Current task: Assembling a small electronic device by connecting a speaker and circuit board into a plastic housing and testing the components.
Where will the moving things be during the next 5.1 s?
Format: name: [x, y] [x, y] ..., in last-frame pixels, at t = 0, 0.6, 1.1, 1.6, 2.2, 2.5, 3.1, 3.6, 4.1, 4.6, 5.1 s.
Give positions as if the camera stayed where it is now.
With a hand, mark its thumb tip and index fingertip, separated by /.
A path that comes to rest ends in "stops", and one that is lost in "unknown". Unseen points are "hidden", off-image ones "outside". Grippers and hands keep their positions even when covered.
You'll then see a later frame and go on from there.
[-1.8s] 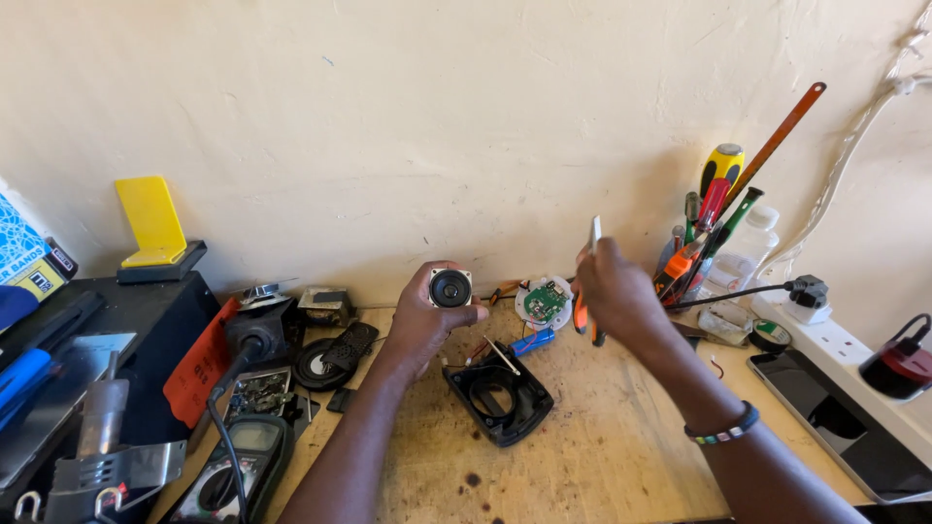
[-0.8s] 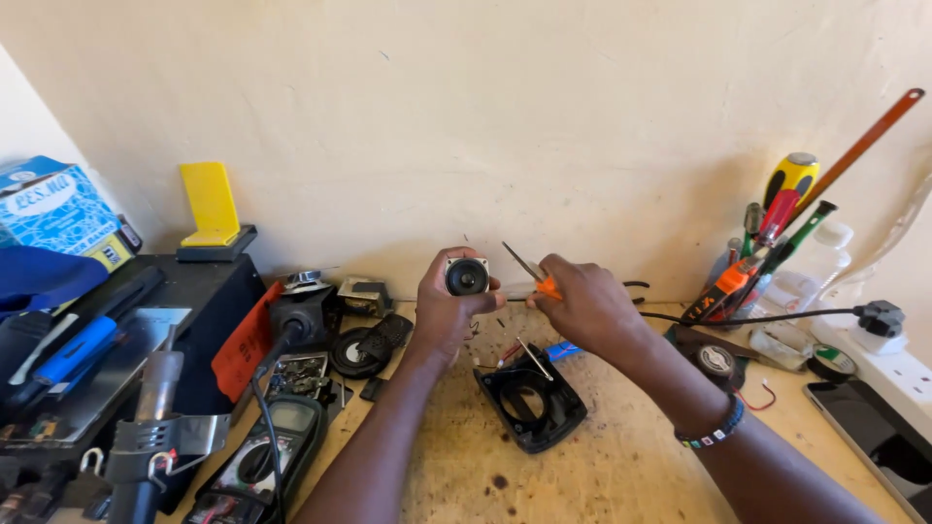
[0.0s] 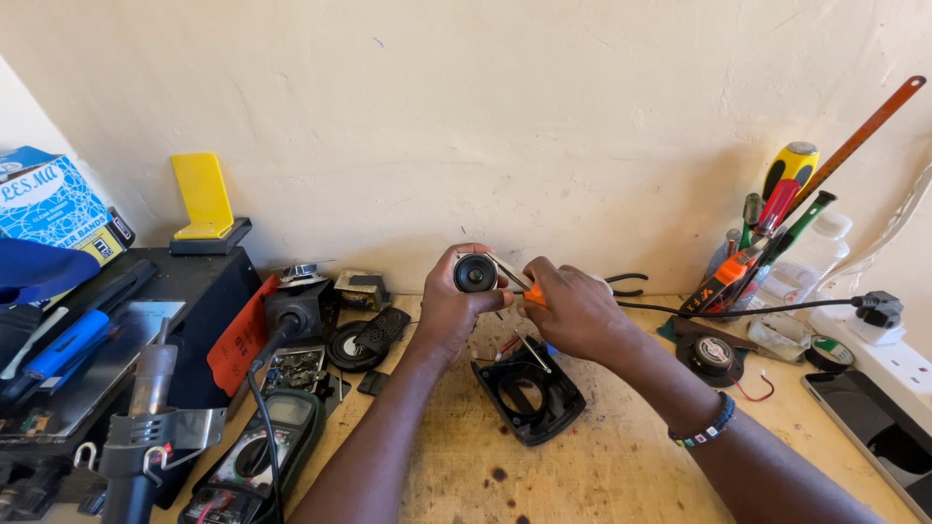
small black speaker with metal frame: [475, 272] [471, 272] [475, 272] [476, 274] [474, 272] [470, 267] [485, 276] [478, 273] [488, 286] [475, 272] [474, 274]
black plastic speaker housing: [529, 392] [529, 392] [529, 392] [529, 392] [529, 392] [514, 401] [523, 394] [498, 413] [516, 412] [507, 420] [503, 422]
left hand: [513, 297]/[490, 252] [512, 297]/[488, 251] [517, 298]/[492, 252] [511, 296]/[488, 258] [500, 305]/[492, 258] [498, 302]/[489, 252] [526, 292]/[498, 261] [450, 236]/[487, 255] [465, 256]/[487, 277] [452, 231]/[491, 253] [453, 234]/[488, 255]
right hand: [521, 307]/[531, 286] [525, 304]/[530, 279] [519, 307]/[533, 293] [527, 309]/[541, 300] [513, 311]/[529, 312] [500, 309]/[526, 318] [545, 309]/[552, 305] [493, 312]/[514, 320] [539, 317]/[549, 308] [494, 312]/[513, 323] [505, 328]/[503, 332]

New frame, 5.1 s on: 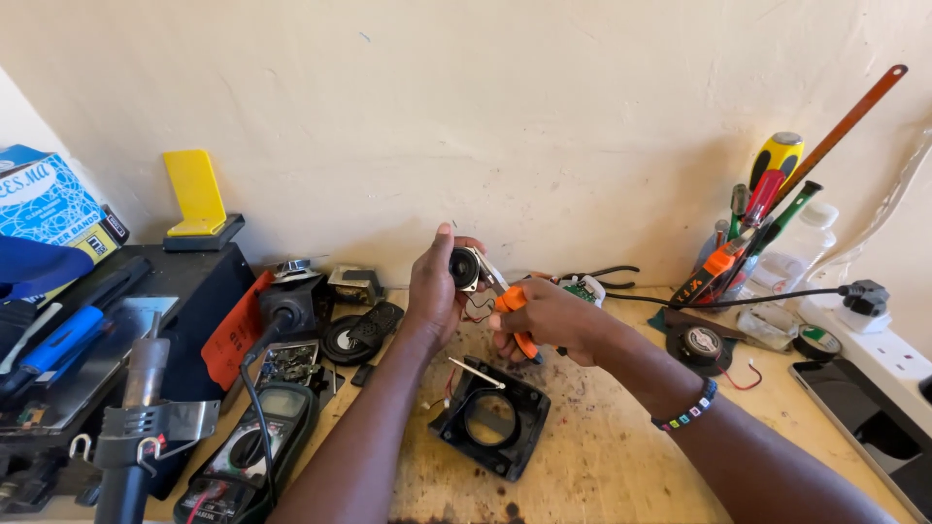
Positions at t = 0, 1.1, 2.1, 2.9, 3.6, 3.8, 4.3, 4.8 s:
black plastic speaker housing: [491, 419] [491, 419] [491, 419] [491, 419] [494, 404] [500, 401] [496, 413] [496, 413]
right hand: [495, 321]/[493, 325] [495, 321]/[505, 327] [481, 313]/[495, 324] [497, 319]/[492, 330] [483, 296]/[492, 312] [475, 306]/[492, 315] [498, 318]/[517, 311] [505, 321]/[513, 327]

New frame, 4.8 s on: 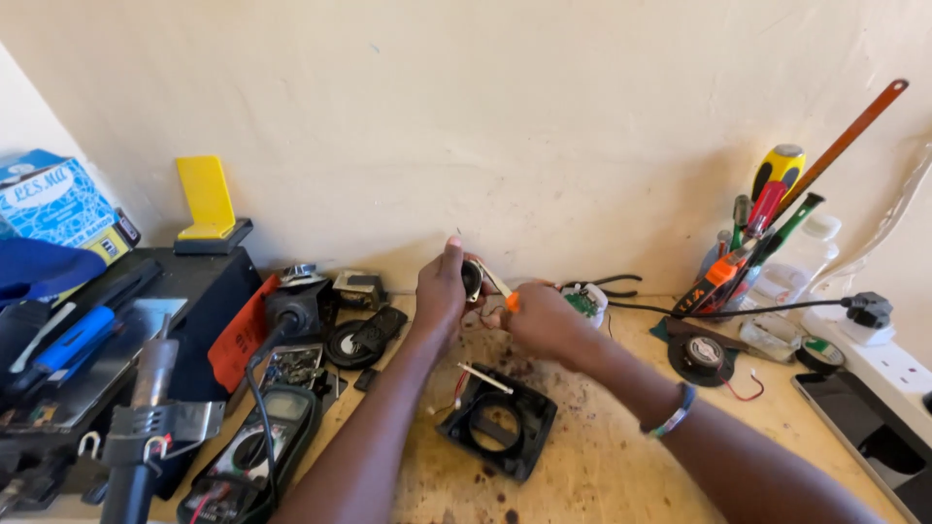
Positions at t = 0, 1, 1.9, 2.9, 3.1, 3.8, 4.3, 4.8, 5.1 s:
left hand: [456, 237]/[485, 265] [448, 229]/[478, 249] [451, 228]/[481, 251] [449, 227]/[475, 248] [453, 246]/[477, 265] [434, 228]/[470, 248] [448, 238]/[474, 259] [461, 241]/[481, 261] [456, 237]/[480, 256]
right hand: [506, 324]/[514, 330] [495, 324]/[493, 339] [490, 315]/[497, 318] [473, 303]/[489, 312] [500, 313]/[522, 306] [478, 303]/[487, 315] [504, 320]/[517, 317] [514, 305]/[530, 303] [507, 319]/[516, 328]

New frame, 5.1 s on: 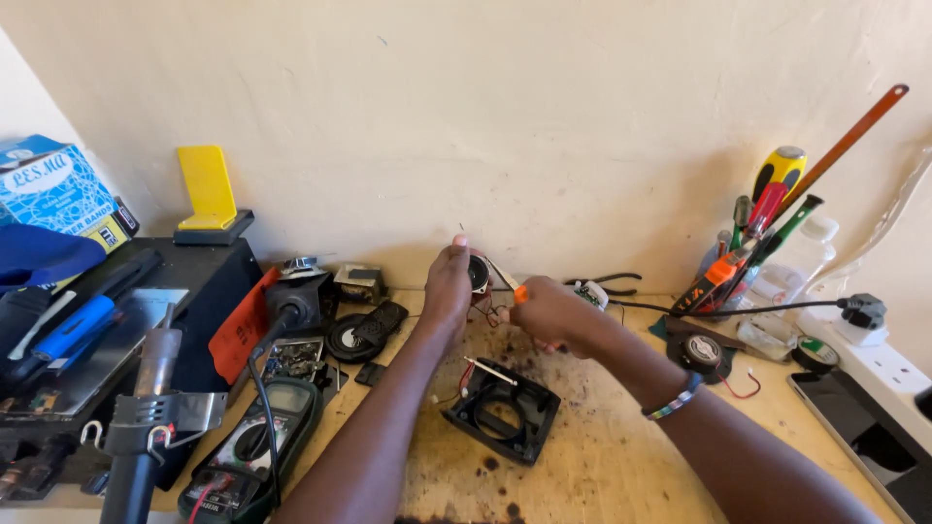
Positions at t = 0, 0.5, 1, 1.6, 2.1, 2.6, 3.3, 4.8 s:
right hand: [511, 319]/[519, 327] [511, 316]/[511, 316] [503, 324]/[497, 321] [506, 320]/[502, 316] [506, 323]/[503, 322] [508, 326]/[507, 327] [515, 322]/[511, 322] [482, 299]/[503, 308]

